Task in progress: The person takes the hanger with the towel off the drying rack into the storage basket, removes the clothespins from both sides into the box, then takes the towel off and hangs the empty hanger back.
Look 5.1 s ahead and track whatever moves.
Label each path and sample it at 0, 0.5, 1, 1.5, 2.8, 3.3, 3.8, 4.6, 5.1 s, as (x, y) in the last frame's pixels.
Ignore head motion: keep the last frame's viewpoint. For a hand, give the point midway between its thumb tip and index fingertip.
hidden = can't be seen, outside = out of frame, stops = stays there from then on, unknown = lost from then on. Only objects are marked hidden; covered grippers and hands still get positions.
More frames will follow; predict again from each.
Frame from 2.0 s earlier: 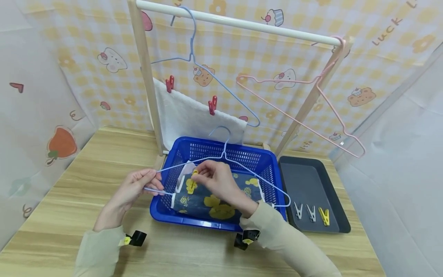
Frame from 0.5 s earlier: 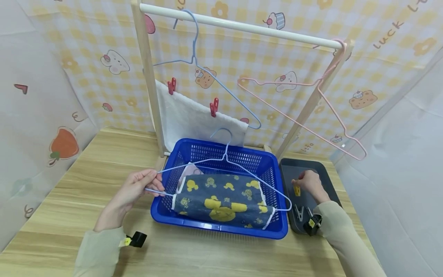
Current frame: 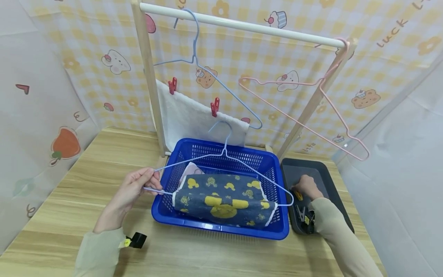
light blue wire hanger: (225, 155) (220, 142) (221, 132) (211, 124) (209, 125) (212, 128) (211, 125) (215, 132) (227, 145)
dark blue cloth with yellow mouse pattern: (224, 199) (226, 196) (226, 193) (223, 192) (222, 190) (220, 193) (217, 191) (214, 202) (214, 202)
left hand: (152, 176) (145, 171) (144, 165) (137, 161) (137, 163) (138, 163) (139, 161) (141, 164) (148, 169)
right hand: (295, 190) (296, 185) (271, 191) (261, 197) (262, 198) (263, 179) (254, 201) (280, 174) (286, 178)

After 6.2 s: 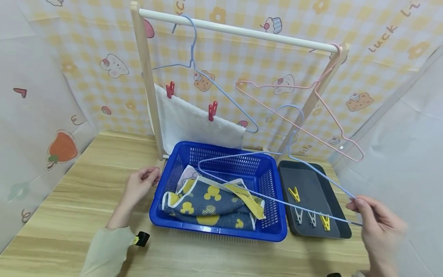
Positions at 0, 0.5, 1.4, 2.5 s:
light blue wire hanger: (286, 154) (339, 136) (292, 86) (282, 84)
right hand: (355, 198) (431, 187) (349, 127) (232, 103)

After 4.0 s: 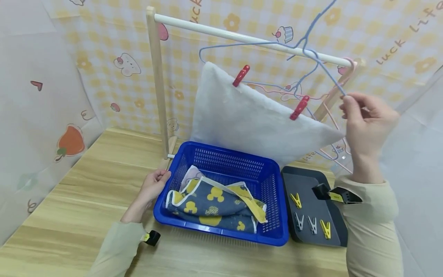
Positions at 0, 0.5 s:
light blue wire hanger: (300, 51) (331, 55)
white towel: (253, 123) (259, 131)
red clothespin: (300, 108) (313, 126)
red clothespin: (241, 75) (239, 85)
right hand: (346, 93) (374, 113)

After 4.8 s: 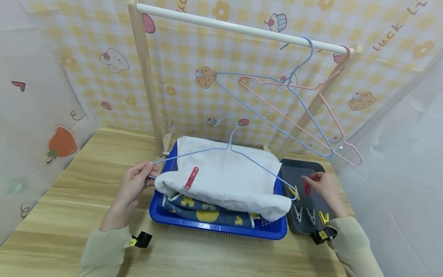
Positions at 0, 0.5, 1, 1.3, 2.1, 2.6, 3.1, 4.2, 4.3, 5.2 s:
white towel: (221, 176) (222, 177) (222, 177) (222, 178) (222, 179) (229, 182) (227, 187) (218, 181) (221, 180) (225, 180)
red clothespin: (307, 187) (308, 195) (308, 196) (311, 196) stops
red clothespin: (192, 178) (191, 178) (192, 178) (192, 178) (194, 179) (196, 179) (194, 181) (225, 169) (236, 166) (307, 181)
right hand: (305, 181) (305, 190) (303, 189) (303, 183) (242, 170) (198, 173) (192, 173) (225, 160) (238, 160) (301, 170)

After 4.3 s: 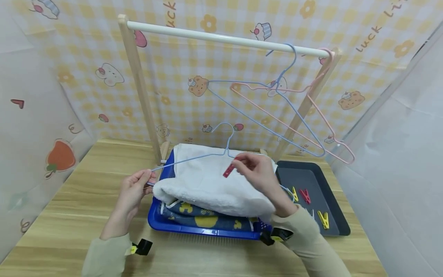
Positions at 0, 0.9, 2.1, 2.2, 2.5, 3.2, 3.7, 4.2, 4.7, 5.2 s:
light blue wire hanger: (226, 155) (226, 155) (226, 155) (226, 155) (226, 155) (226, 154) (224, 149) (215, 136) (206, 132) (209, 137)
red clothespin: (229, 169) (300, 181) (316, 201) stops
left hand: (150, 173) (149, 173) (149, 174) (149, 174) (149, 174) (149, 174) (148, 173) (140, 168) (132, 167) (134, 169)
right hand: (231, 163) (294, 171) (314, 197) (314, 198) (312, 198) (299, 189) (277, 200) (272, 204) (268, 212) (273, 184)

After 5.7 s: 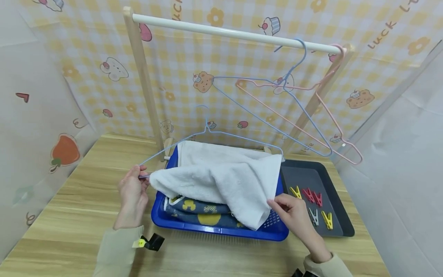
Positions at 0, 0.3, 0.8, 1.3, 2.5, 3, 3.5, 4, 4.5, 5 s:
right hand: (269, 206) (275, 184) (271, 191) (268, 212) (272, 197) (271, 193) (268, 185) (268, 207) (264, 186) (262, 198)

